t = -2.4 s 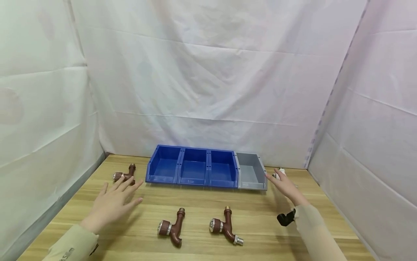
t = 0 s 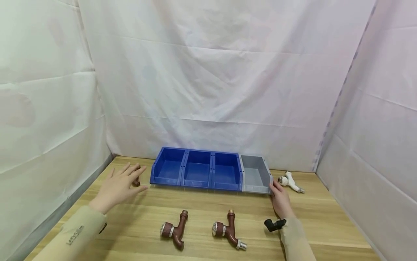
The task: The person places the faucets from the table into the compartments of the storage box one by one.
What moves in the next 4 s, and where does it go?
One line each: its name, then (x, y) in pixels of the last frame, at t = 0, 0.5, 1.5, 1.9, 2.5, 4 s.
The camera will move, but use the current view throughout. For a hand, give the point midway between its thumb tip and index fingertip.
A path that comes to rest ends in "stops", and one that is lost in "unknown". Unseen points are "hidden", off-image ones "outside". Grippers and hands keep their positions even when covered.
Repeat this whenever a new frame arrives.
left hand: (145, 177) (139, 171) (139, 173) (137, 176) (137, 180) (139, 182)

